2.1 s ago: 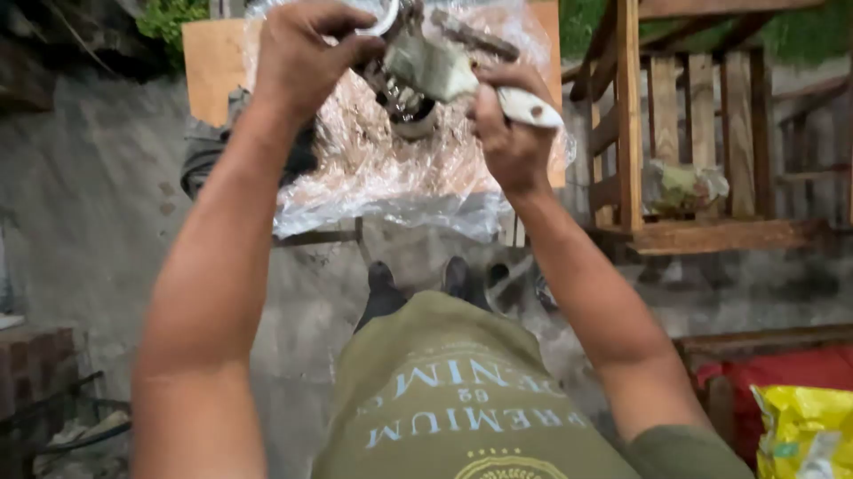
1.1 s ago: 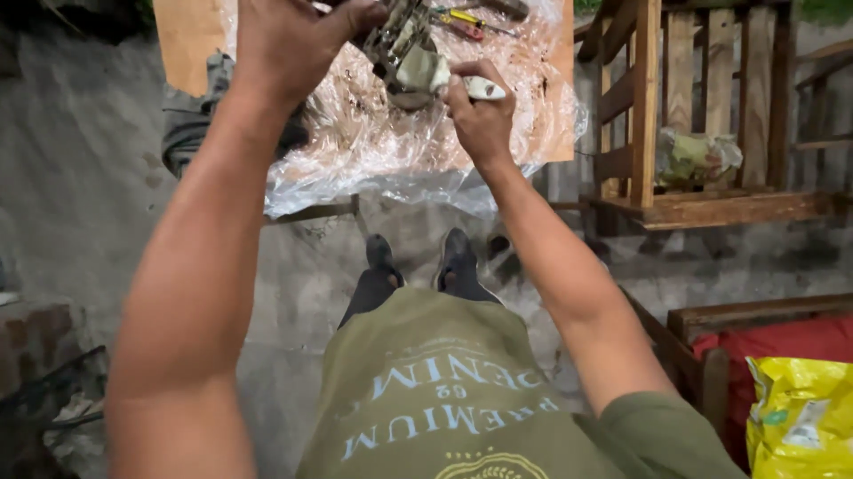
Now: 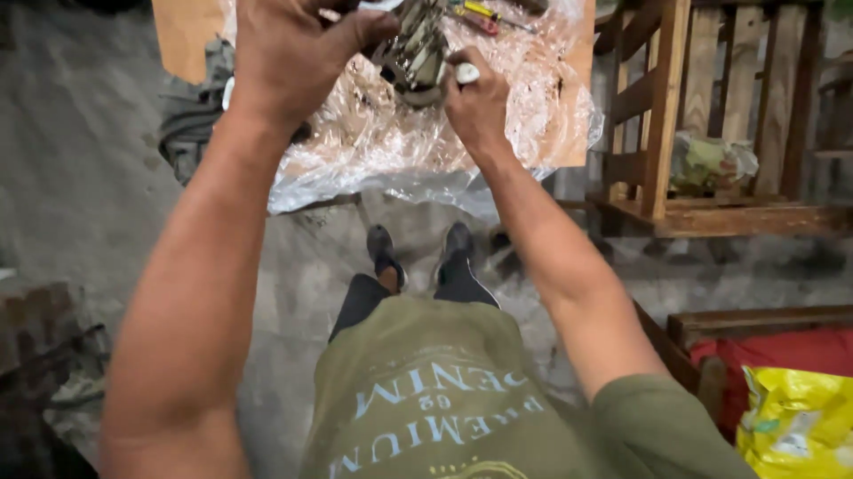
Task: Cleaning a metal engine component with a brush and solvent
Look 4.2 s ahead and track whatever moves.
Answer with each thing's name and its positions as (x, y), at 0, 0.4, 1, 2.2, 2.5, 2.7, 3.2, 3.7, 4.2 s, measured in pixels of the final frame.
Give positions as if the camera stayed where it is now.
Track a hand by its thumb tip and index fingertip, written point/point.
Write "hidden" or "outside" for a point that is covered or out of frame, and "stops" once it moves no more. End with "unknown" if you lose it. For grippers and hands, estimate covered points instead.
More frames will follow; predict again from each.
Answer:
long metal engine camshaft carrier: (407, 37) (402, 21) (393, 14) (375, 24) (391, 27) (387, 33) (396, 38) (404, 28) (409, 20)
wide white-handled paintbrush: (446, 69) (467, 41) (454, 39) (437, 63) (443, 75) (456, 65) (475, 67) (494, 37) (523, 45)
left hand: (401, 23)/(373, 19) (408, 19)/outside (408, 19)/outside (408, 5)/outside (408, 5)/outside (405, 2)/outside (412, 7)/outside (406, 6)/outside (409, 5)/outside
right hand: (448, 68)/(447, 68) (475, 37)/(476, 24) (449, 46)/(454, 34) (445, 67)/(456, 61) (446, 71)/(450, 64) (476, 63)/(475, 53) (498, 70)/(497, 61) (526, 46)/(527, 32) (570, 52)/(568, 38)

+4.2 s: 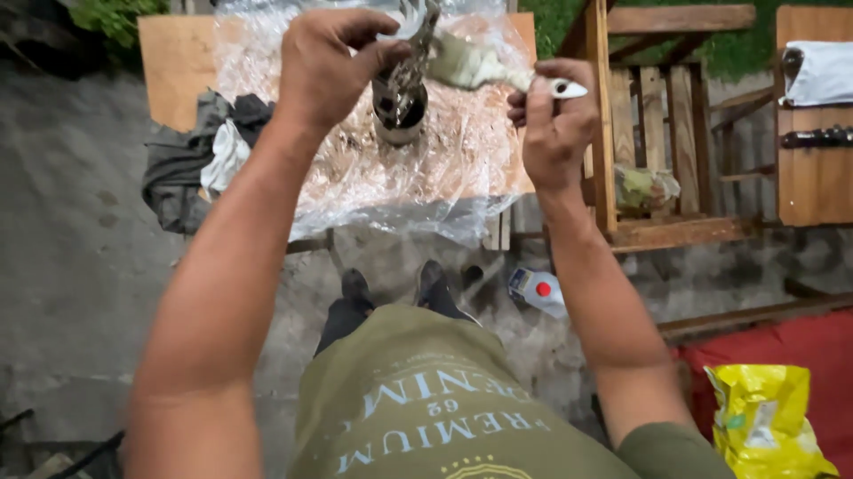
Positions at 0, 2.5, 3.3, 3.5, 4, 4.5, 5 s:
long metal engine camshaft carrier: (408, 56) (405, 30) (392, 47) (406, 42) (424, 24) (433, 22) (418, 34)
wide white-handled paintbrush: (500, 72) outside (545, 12) (553, 6) (505, 61) (499, 75) (481, 92)
left hand: (408, 44)/(394, 23) (446, 52)/outside (412, 79)/outside (403, 68)/outside (435, 45)/outside (427, 26)/outside (406, 31)/outside
right hand: (537, 75)/(534, 65) outside (588, 4)/(582, 6) (579, 13)/(574, 17) (514, 69)/(513, 67) (493, 90)/(493, 88) (476, 108)/(477, 103)

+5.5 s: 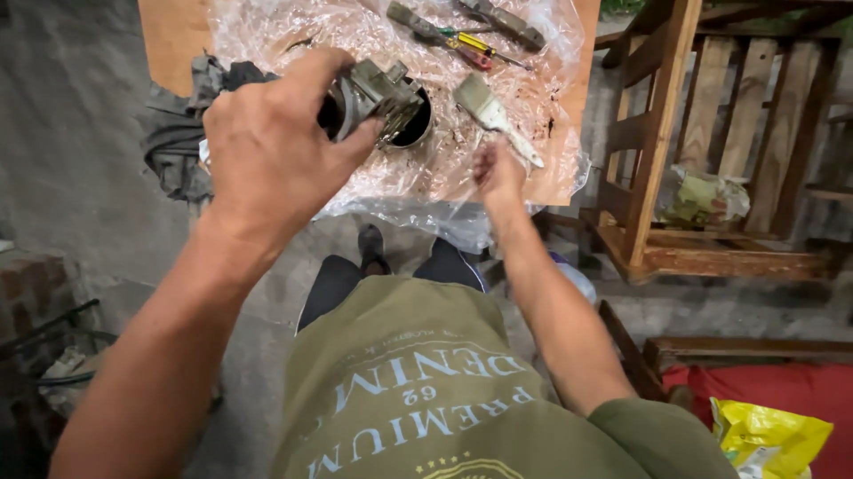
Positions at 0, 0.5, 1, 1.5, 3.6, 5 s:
long metal engine camshaft carrier: (378, 100) (370, 105) (370, 97) (343, 76) (319, 66) (167, 95)
left hand: (374, 120)/(342, 68) (382, 132)/(349, 76) (373, 122)/(340, 70) (350, 65)/(318, 34) (100, 99)/(88, 87) outside
right hand: (492, 138)/(484, 143) (380, 148)/(418, 79) (379, 146)/(416, 79) (376, 151)/(415, 77) (451, 148)/(472, 111) (439, 80)/(424, 103)

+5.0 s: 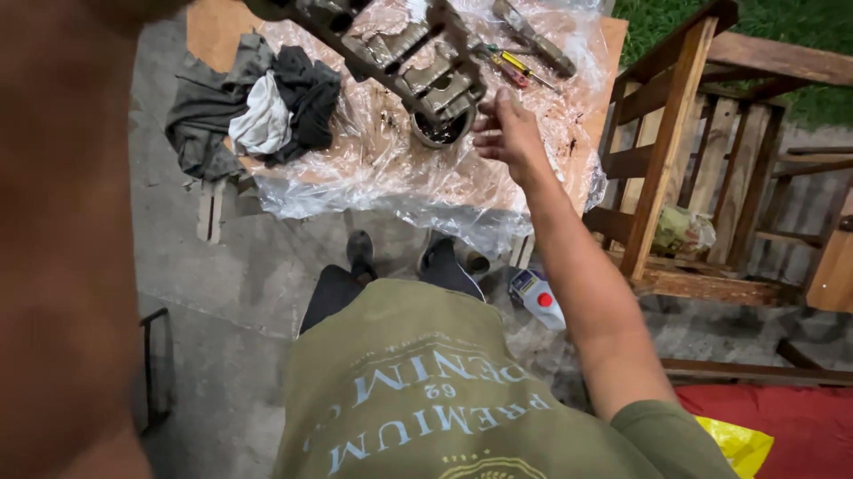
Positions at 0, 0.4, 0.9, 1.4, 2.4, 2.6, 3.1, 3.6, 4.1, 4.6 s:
long metal engine camshaft carrier: (386, 43) (381, 129) (364, 145) (374, 118) (423, 120) (435, 119) (446, 131) (455, 146) (471, 142) (413, 121)
white rag: (261, 116) (261, 116) (261, 116) (261, 116) (268, 117) (267, 113) outside (214, 5) stops
left hand: (140, 48)/(196, 43) (335, 244)/(356, 182) (230, 195)/(229, 205) (244, 117)/(244, 124) (277, 147)/(245, 104) (266, 143)/(242, 101) outside (258, 116)/(254, 99) (273, 146)/(265, 130) (306, 136)/(285, 95)
right hand: (504, 89)/(480, 109) (498, 78)/(475, 111) (485, 129)/(483, 133) (495, 144)/(498, 146) (513, 143)/(507, 148) (530, 153)/(520, 152) (532, 160)/(530, 159) (544, 174)/(538, 174) (563, 173)/(555, 173) (528, 152)/(532, 159)

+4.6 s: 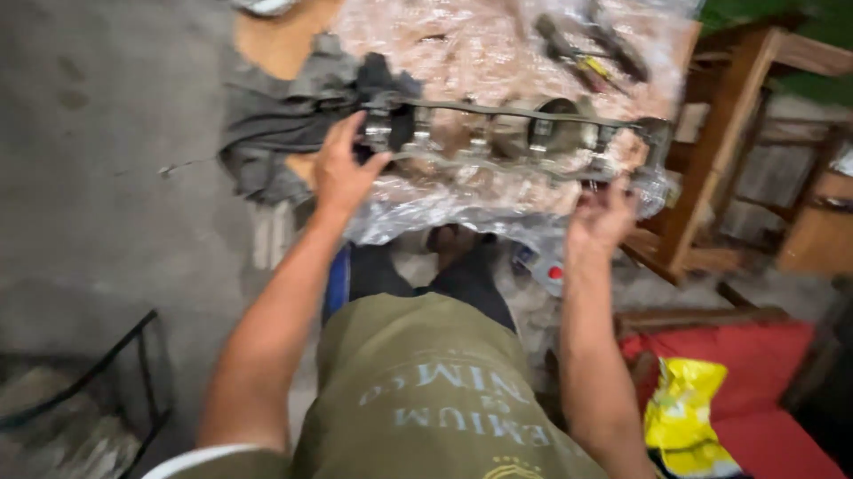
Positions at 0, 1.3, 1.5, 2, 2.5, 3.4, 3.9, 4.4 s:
long metal engine camshaft carrier: (509, 144) (495, 139) (497, 137) (503, 142) (511, 138) (427, 123) (480, 118) (609, 111)
narrow yellow-and-red-handled paintbrush: (569, 56) (569, 56) (569, 56) (569, 56) (584, 43) (662, 143) (624, 139) (643, 152)
left hand: (387, 158)/(364, 113) (401, 152)/(377, 126) (405, 139)/(383, 118) (438, 134)/(394, 88) (438, 121)/(415, 66) (341, 99)/(312, 8) (399, 79)/outside (582, 56)/(554, 50)
right hand: (623, 175)/(623, 180) (644, 139)/(658, 121) (619, 88)/(631, 65) (570, 77)/(585, 58) (608, 71)/(617, 51) (671, 155)/(672, 142) (629, 141)/(625, 133) (644, 152)/(649, 152)

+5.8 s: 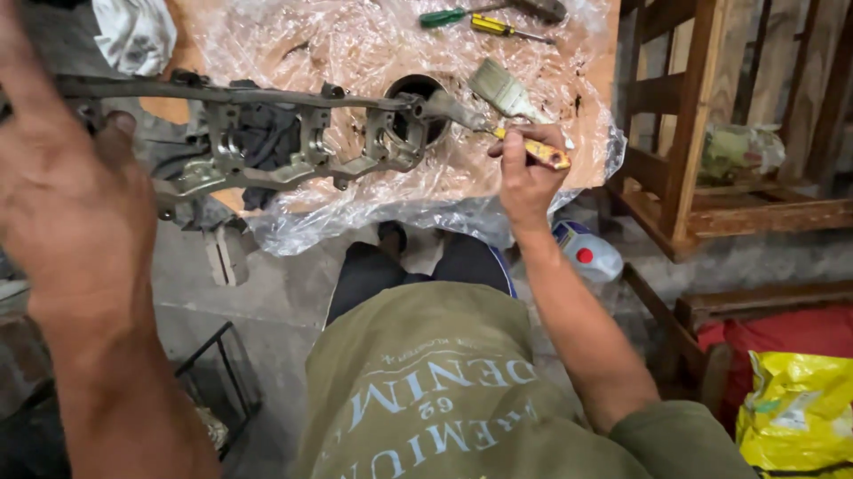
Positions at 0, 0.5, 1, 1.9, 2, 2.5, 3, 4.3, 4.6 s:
long metal engine camshaft carrier: (253, 136) (252, 131) (259, 129) (254, 131) (254, 136) (242, 139) (232, 145) (236, 155) (241, 158)
narrow yellow-and-red-handled paintbrush: (504, 136) (502, 132) (507, 130) (521, 115) (520, 105) (521, 111) (432, 119) (473, 118) (452, 95)
left hand: (121, 125)/outside (109, 109)/outside (118, 127)/outside (119, 123)/(131, 83) (110, 166)/(114, 92) (77, 128)/(127, 105) (99, 120)/(194, 116) (113, 139)/(173, 135) (112, 144)/(205, 136)
right hand: (513, 132)/(520, 137) (510, 128)/(516, 132) (519, 126)/(522, 129) (538, 102)/(539, 108) (542, 93)/(540, 98) (539, 100)/(540, 108) (432, 113)/(416, 109) (495, 109)/(490, 108) (442, 97)/(438, 87)

